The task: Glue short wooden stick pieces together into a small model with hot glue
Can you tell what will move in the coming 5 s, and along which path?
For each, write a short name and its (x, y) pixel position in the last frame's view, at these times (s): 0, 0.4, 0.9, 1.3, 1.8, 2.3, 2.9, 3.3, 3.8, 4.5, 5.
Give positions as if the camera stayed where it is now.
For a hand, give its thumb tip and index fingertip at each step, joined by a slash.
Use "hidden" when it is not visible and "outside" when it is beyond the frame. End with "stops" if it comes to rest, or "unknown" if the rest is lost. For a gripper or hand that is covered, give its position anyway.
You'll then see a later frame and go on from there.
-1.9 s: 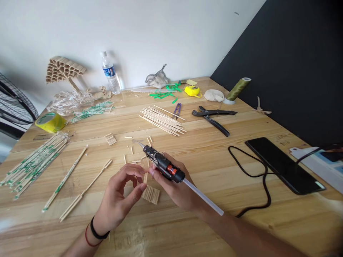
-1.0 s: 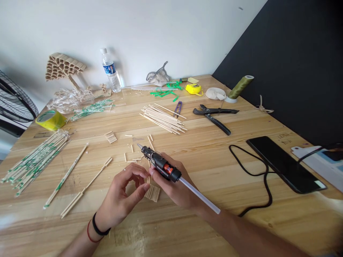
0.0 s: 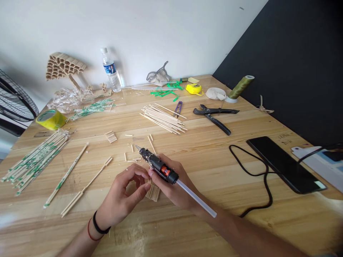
black hot glue gun: (159, 166) (158, 167) (156, 168) (155, 169) (154, 170) (154, 170) (154, 171) (153, 172) (152, 174) (160, 164) (159, 166)
left hand: (149, 183)/(150, 181) (149, 182)/(150, 182) (151, 184)/(150, 185) (151, 184)/(150, 187) (151, 184)/(150, 186) (150, 186)/(150, 187) (150, 187)/(149, 188) (150, 186)/(149, 188) (151, 186)/(147, 191) (150, 184)/(150, 181) (151, 186)/(151, 181)
right hand: (150, 171)/(155, 174) (150, 172)/(157, 174) (149, 175)/(157, 177) (150, 177)/(155, 178) (151, 178)/(154, 178) (151, 178)/(154, 178) (151, 178)/(151, 179) (150, 180)/(151, 180) (149, 181)/(150, 182) (150, 170)/(156, 170) (150, 170)/(159, 172)

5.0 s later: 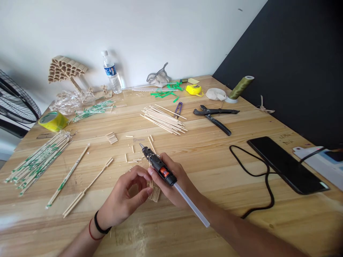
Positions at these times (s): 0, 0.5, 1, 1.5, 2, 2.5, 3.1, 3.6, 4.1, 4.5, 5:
black hot glue gun: (159, 166) (158, 167) (158, 167) (157, 167) (156, 168) (153, 171) (151, 174) (171, 152) (162, 166) stops
left hand: (152, 186)/(151, 182) (152, 187)/(152, 181) (152, 187)/(151, 183) (152, 188)/(152, 183) (153, 188)/(152, 185) (154, 188)/(151, 189) (154, 188)/(149, 192) (154, 189)/(152, 187) (153, 191)/(154, 186) (153, 192)/(159, 175) (152, 190)/(151, 186)
right hand: (150, 171)/(159, 172) (150, 173)/(159, 172) (150, 174)/(157, 173) (150, 174)/(156, 172) (150, 175)/(156, 173) (152, 181)/(151, 177) (154, 186)/(154, 180) (157, 157)/(162, 161) (149, 172)/(155, 171) (147, 176)/(153, 173) (148, 172)/(156, 169)

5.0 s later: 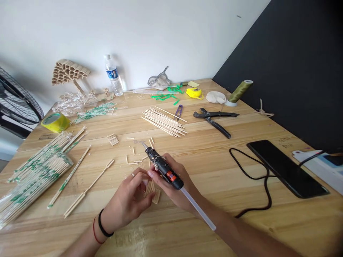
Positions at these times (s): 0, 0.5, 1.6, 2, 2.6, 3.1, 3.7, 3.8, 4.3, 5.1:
black hot glue gun: (163, 168) (164, 171) (164, 173) (171, 167) (166, 175) (166, 175) (166, 176) (165, 176) (166, 174) (165, 170)
small panel of short wooden sticks: (148, 188) (149, 190) (149, 190) (144, 175) (128, 165) stops
left hand: (152, 192)/(152, 188) (152, 194)/(155, 188) (153, 195)/(160, 179) (142, 179)/(133, 174) (125, 168)/(121, 165) (129, 171)/(124, 166) stops
right hand: (149, 173)/(156, 171) (149, 175)/(153, 173) (147, 178)/(153, 174) (154, 167)/(166, 172) (147, 182)/(156, 186) (149, 182)/(155, 187) (149, 181)/(155, 189) (149, 181)/(155, 190) (150, 180)/(157, 186) (151, 175)/(163, 184)

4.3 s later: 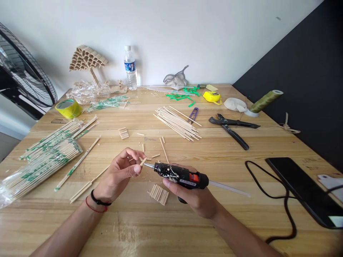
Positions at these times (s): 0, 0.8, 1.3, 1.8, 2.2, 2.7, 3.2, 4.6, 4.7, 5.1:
black hot glue gun: (181, 176) (180, 172) (180, 173) (181, 173) (168, 165) (165, 161) (186, 164) (183, 167) stops
small panel of short wooden sticks: (143, 162) (143, 161) (142, 162) (142, 159) (137, 154) (140, 159) (155, 172) stops
short wooden stick piece: hidden hidden hidden hidden (158, 164) (159, 166) (160, 170) (158, 172) stops
left hand: (141, 166)/(137, 162) (141, 167)/(136, 162) (141, 167)/(136, 160) (141, 162)/(136, 159) (138, 156)/(133, 152) (140, 162)/(136, 156) (154, 179)/(153, 169) (154, 180)/(153, 172) stops
right hand: (163, 180)/(169, 187) (164, 175)/(176, 186) (164, 176)/(171, 185) (163, 176)/(172, 183) (163, 169)/(164, 164) (161, 170)/(164, 165) (161, 174)/(163, 164) (158, 178)/(162, 167) (158, 178)/(163, 167) (158, 180)/(165, 169)

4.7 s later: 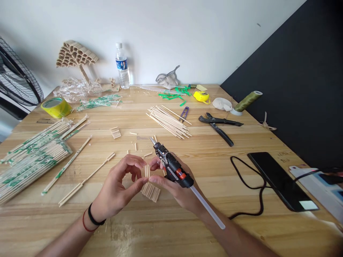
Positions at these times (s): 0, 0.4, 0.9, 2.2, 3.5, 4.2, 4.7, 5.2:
black hot glue gun: (173, 165) (171, 167) (169, 167) (170, 165) (165, 160) (164, 162) stops
small panel of short wooden sticks: (147, 171) (147, 172) (146, 170) (148, 168) (142, 167) stops
left hand: (145, 178)/(144, 170) (145, 178)/(145, 171) (145, 177)/(144, 169) (147, 176)/(148, 165) (141, 171)/(143, 162) (142, 170)/(143, 162) (141, 170)/(143, 164) (141, 170)/(142, 165)
right hand: (149, 176)/(154, 165) (149, 178)/(155, 167) (148, 176)/(153, 165) (149, 174)/(153, 162) (155, 167)/(156, 162) (156, 167)/(160, 165) stops

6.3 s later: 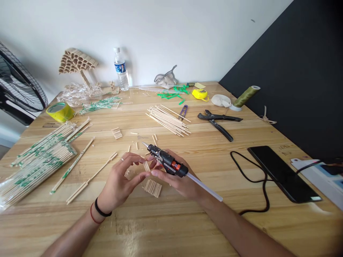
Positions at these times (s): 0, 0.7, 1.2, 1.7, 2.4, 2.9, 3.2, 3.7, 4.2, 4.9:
black hot glue gun: (167, 161) (167, 161) (170, 159) (169, 161) (171, 158) (180, 151) (170, 160) (167, 162) (166, 163) (168, 161)
right hand: (152, 171)/(150, 161) (151, 172)/(149, 160) (152, 170)/(151, 159) (152, 172)/(152, 160) (156, 163)/(161, 163) (163, 153)/(170, 158) (152, 171)/(153, 159) (151, 172)/(153, 161) (149, 173)/(153, 163) (155, 165)/(157, 164)

